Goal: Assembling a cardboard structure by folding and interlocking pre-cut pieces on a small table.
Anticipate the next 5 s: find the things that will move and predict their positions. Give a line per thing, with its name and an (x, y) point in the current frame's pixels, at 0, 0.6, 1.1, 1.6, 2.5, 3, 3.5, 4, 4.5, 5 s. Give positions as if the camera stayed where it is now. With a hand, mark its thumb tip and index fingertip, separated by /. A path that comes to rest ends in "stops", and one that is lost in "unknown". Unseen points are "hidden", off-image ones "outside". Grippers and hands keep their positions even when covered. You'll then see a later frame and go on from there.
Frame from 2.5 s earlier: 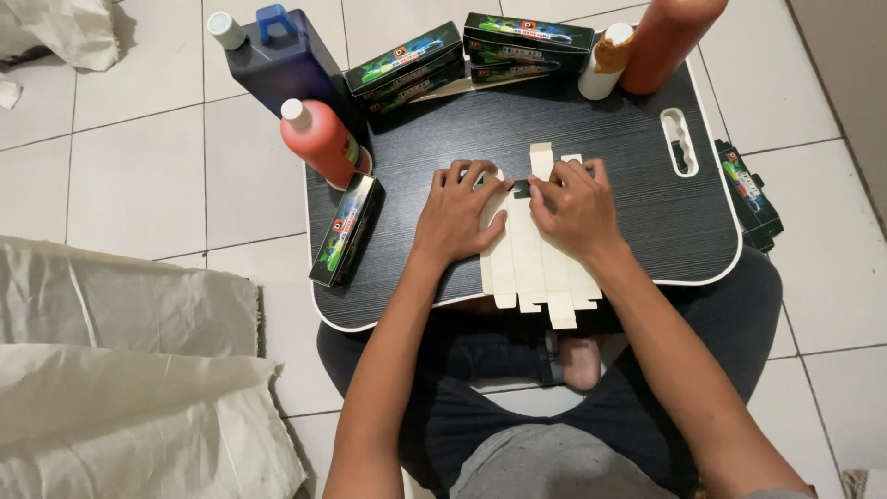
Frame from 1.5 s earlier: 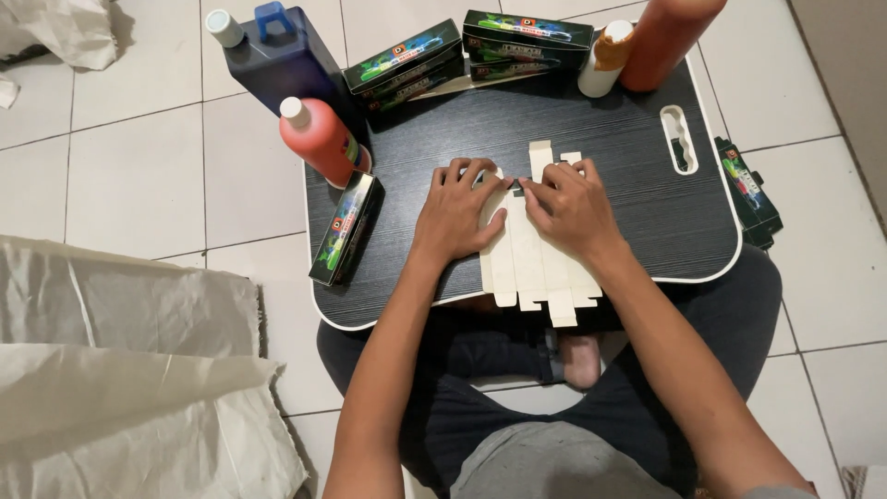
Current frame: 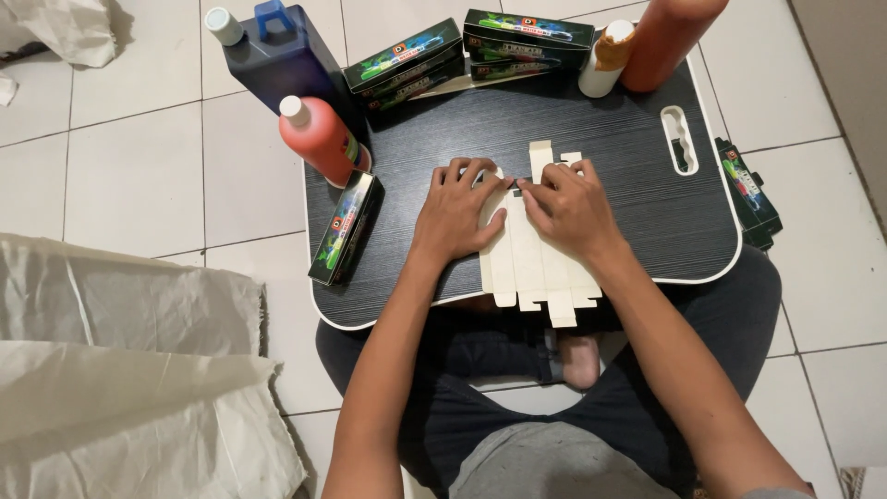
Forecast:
left hand: (501, 214)/(505, 181) (501, 213)/(503, 182) (502, 214)/(513, 180) (503, 214)/(512, 179) (501, 215)/(509, 182) (500, 216)/(507, 182) (500, 216)/(515, 181) (497, 217)/(529, 187) stops
right hand: (525, 195)/(523, 187) (533, 188)/(531, 181) (562, 173)/(565, 145) (552, 184)/(557, 132) (533, 192)/(538, 169) (564, 187)/(544, 179) (568, 183)/(543, 183) (564, 190)/(530, 179) (565, 181)/(545, 177) (563, 206)/(537, 180)

